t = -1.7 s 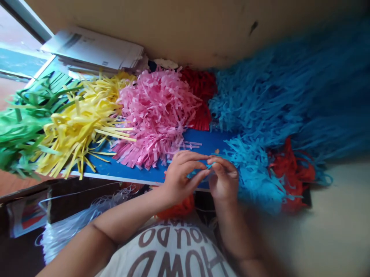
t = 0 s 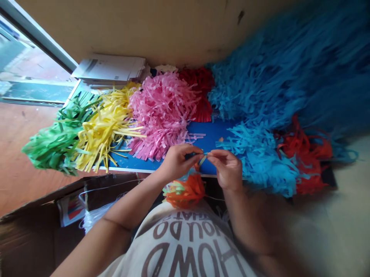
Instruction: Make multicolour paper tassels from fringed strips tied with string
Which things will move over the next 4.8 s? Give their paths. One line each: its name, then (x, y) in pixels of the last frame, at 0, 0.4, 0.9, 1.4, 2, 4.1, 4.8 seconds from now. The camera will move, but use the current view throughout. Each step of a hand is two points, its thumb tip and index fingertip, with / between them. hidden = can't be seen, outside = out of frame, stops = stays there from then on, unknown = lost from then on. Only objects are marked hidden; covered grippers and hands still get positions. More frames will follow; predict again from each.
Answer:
light blue paper tassel: (197, 165) (203, 159) (205, 160) (192, 176) (193, 175) (177, 151) (195, 172)
left hand: (203, 155)/(204, 156) (201, 156)/(203, 158) (203, 159)/(204, 162) (205, 160)/(206, 159) (203, 160)/(204, 162) (202, 164)/(202, 162) (205, 168)/(205, 169)
right hand: (208, 157)/(210, 152) (209, 159)/(209, 158) (210, 160)/(210, 159) (211, 161)/(211, 160) (208, 162)/(207, 159) unknown

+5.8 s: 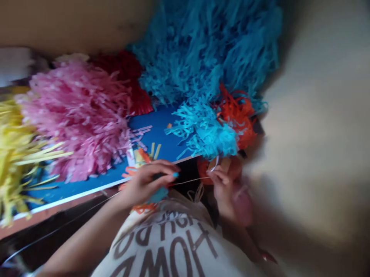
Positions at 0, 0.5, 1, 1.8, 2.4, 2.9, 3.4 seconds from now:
light blue paper tassel: (157, 192) (155, 189) (149, 180) (154, 186) (153, 187) (170, 172) (152, 196)
white string: hidden (176, 130) (158, 154) (162, 149) (165, 146) (173, 153) (181, 161)
left hand: (171, 179)/(172, 182) (135, 173)/(141, 173) (108, 164)/(114, 162) (122, 189)/(141, 166) (134, 169)/(134, 158) (148, 182)/(155, 179) (148, 165)/(148, 164)

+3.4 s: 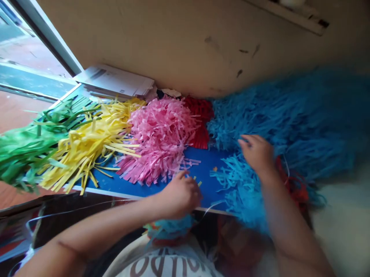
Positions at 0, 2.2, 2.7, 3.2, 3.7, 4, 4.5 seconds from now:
light blue paper tassel: (172, 226) (178, 211) stops
red fringed paper strip: hidden (197, 116) (199, 117) (211, 108) (229, 107) (224, 129) (169, 144)
right hand: (242, 139)/(242, 135) (196, 114)/(195, 113) (197, 113)/(200, 115) (223, 91)/(223, 95) (236, 89)/(237, 92) (237, 136)/(228, 132) (170, 152)/(167, 135)

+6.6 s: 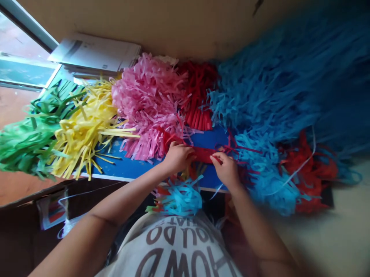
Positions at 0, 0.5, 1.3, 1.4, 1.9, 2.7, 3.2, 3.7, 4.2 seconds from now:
right hand: (212, 157)/(211, 157) (210, 152)/(213, 158) (214, 154)/(214, 154) (211, 160)/(208, 160) (208, 158)/(207, 156) (211, 152)/(215, 157) (206, 156)/(206, 156) (204, 151)/(206, 153) (205, 155)/(206, 152)

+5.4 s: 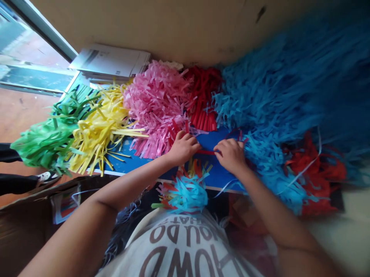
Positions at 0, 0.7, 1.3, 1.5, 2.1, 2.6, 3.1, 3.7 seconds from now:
red fringed paper strip: (207, 152) (206, 152) (206, 152) (206, 152) (207, 149) (206, 209) (176, 196) (182, 184)
left hand: (198, 149)/(197, 149) (201, 151)/(200, 151) (198, 150)/(195, 151) (198, 150)/(198, 149) (205, 149)/(200, 152) (190, 168)/(197, 168) (175, 169)/(179, 168) (188, 166)/(186, 167)
right hand: (216, 151)/(215, 151) (212, 151)/(212, 153) (216, 152)/(217, 153) (216, 152)/(218, 153) (209, 148)/(210, 152) (195, 174)/(198, 166) (180, 166)/(185, 162) (192, 162)/(194, 164)

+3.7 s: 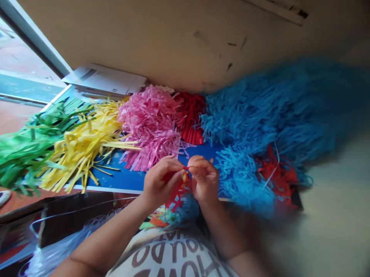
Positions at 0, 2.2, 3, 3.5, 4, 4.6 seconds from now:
red fringed paper strip: (180, 187) (164, 213) (190, 182) (181, 189) (181, 184) (171, 193)
white string: (271, 176) (271, 176) (271, 176) (271, 176) (273, 172) (187, 172)
left hand: (184, 172)/(182, 173) (183, 187)/(182, 183) (194, 177)/(198, 177) (191, 175)/(195, 177) (187, 169)/(189, 167) (182, 174)/(178, 171)

